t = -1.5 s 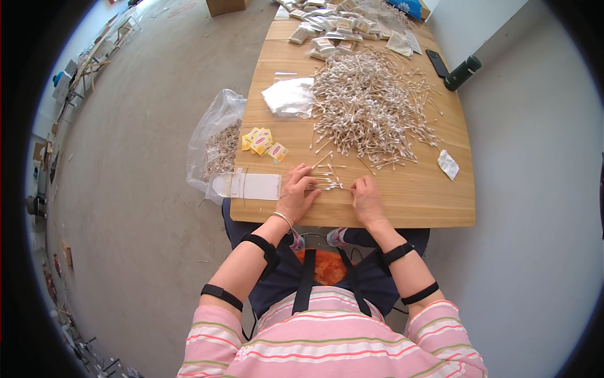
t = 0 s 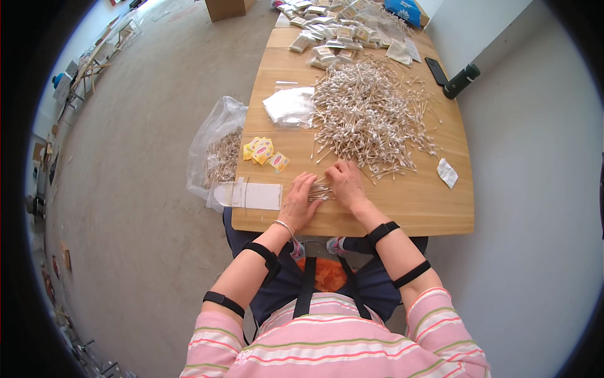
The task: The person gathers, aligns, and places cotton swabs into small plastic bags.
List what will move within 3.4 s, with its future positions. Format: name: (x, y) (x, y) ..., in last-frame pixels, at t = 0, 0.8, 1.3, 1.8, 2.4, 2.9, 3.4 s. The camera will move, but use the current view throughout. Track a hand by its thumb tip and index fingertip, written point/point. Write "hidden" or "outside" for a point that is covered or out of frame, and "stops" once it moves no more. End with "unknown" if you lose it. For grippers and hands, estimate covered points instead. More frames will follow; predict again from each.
first bunch of cotton swabs: (321, 190) (324, 193) (330, 191) (329, 193) (320, 191) (312, 193) (306, 196)
left hand: (318, 201)/(315, 176) (318, 203)/(317, 184) (316, 197)/(317, 186) (318, 198)/(317, 192) (316, 198)/(311, 178) (312, 196)/(309, 178) (289, 179)/(293, 170)
right hand: (334, 180)/(328, 173) (341, 192)/(338, 181) (351, 195)/(351, 190) (346, 192)/(345, 190) (336, 183)/(332, 175) (320, 199)/(326, 175) (307, 226)/(315, 190)

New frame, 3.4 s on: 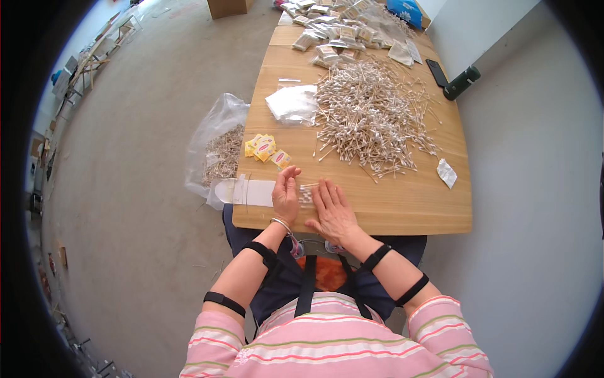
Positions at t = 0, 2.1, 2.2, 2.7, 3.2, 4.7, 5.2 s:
right hand: (308, 224)/(317, 188) (301, 219)/(312, 184) (301, 216)/(313, 181) (336, 179)/(330, 165) (330, 197)/(330, 188) (319, 201)/(324, 181) (319, 200)/(323, 181)

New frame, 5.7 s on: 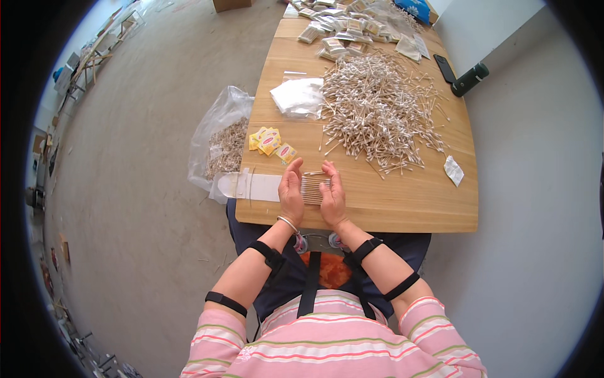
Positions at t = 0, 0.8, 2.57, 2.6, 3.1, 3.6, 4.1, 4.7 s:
left hand: (291, 171)/(299, 161) (291, 174)/(299, 164) (323, 202)/(320, 171) (323, 202)/(319, 172) (311, 186)/(307, 168) (295, 174)/(300, 162) (293, 174)/(300, 165) (292, 174)/(302, 168)
right hand: (323, 184)/(324, 168) (326, 177)/(322, 169) (343, 168)/(341, 165) (342, 168)/(340, 166) (299, 139)/(300, 131) (315, 187)/(318, 169) (320, 185)/(320, 172) (303, 213)/(321, 178)

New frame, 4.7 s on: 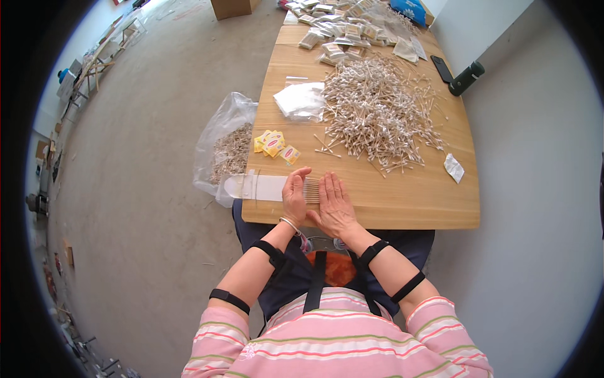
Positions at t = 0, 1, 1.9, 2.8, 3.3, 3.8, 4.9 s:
first bunch of cotton swabs: (313, 191) (310, 190) (311, 189) (311, 190) (311, 192) (304, 191) (266, 189)
left hand: (296, 175)/(305, 170) (316, 223)/(311, 198) (320, 215)/(312, 188) (309, 205)/(310, 186) (310, 202)/(310, 180) (296, 184)/(296, 169) (261, 185)/(259, 166)
right hand: (308, 213)/(324, 178) (307, 214)/(323, 177) (313, 212)/(323, 178) (308, 214)/(322, 178) (308, 215)/(320, 181) (298, 211)/(314, 180) (265, 208)/(275, 177)

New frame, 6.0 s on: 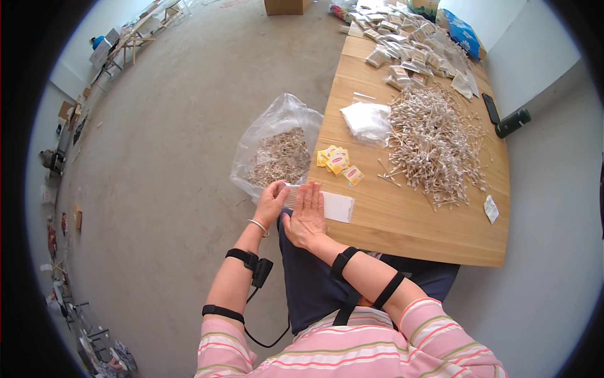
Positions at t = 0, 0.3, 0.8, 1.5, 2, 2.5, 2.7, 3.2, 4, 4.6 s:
yellow label card: (353, 175) (353, 175) (348, 172) (350, 179) (314, 199) (312, 198) (306, 197) (304, 196) (295, 198) (295, 198)
second bunch of cotton swabs: hidden hidden hidden hidden hidden hidden hidden hidden (388, 208) (402, 205)
left hand: (287, 189)/(286, 183) (288, 186)/(290, 192) (289, 185)/(290, 189) (288, 184)/(288, 190) (290, 184)/(289, 189) (292, 183)/(291, 188) (292, 183)/(291, 187) (292, 182)/(292, 187) (377, 211)/(383, 192) (393, 197)/(395, 193)
right hand: (283, 215)/(305, 184) (327, 188)/(338, 170) (349, 176)/(358, 167) (347, 177)/(350, 174) (320, 195)/(325, 194) (313, 199)/(316, 204) (305, 199)/(309, 204) (304, 198)/(309, 204) (392, 213)/(393, 208) (408, 209)/(417, 198)

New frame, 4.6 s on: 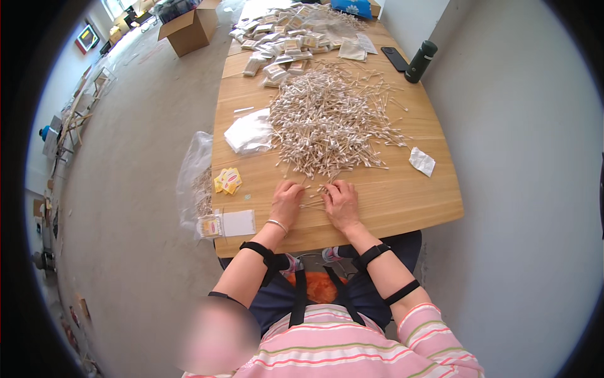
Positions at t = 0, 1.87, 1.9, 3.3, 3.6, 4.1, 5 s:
second bunch of cotton swabs: (314, 196) (288, 206) (289, 207) (295, 203) (300, 199) (284, 207) (281, 208)
left hand: (301, 192)/(302, 187) (285, 207)/(283, 199) (287, 211)/(284, 201) (282, 205)/(280, 201) (280, 207)/(278, 204) (285, 212)/(279, 198) (273, 208)/(268, 193)
right hand: (323, 198)/(328, 184) (294, 213)/(292, 207) (294, 213)/(292, 206) (312, 202)/(311, 199) (330, 193)/(329, 191) (296, 205)/(291, 201) (284, 222)/(289, 193)

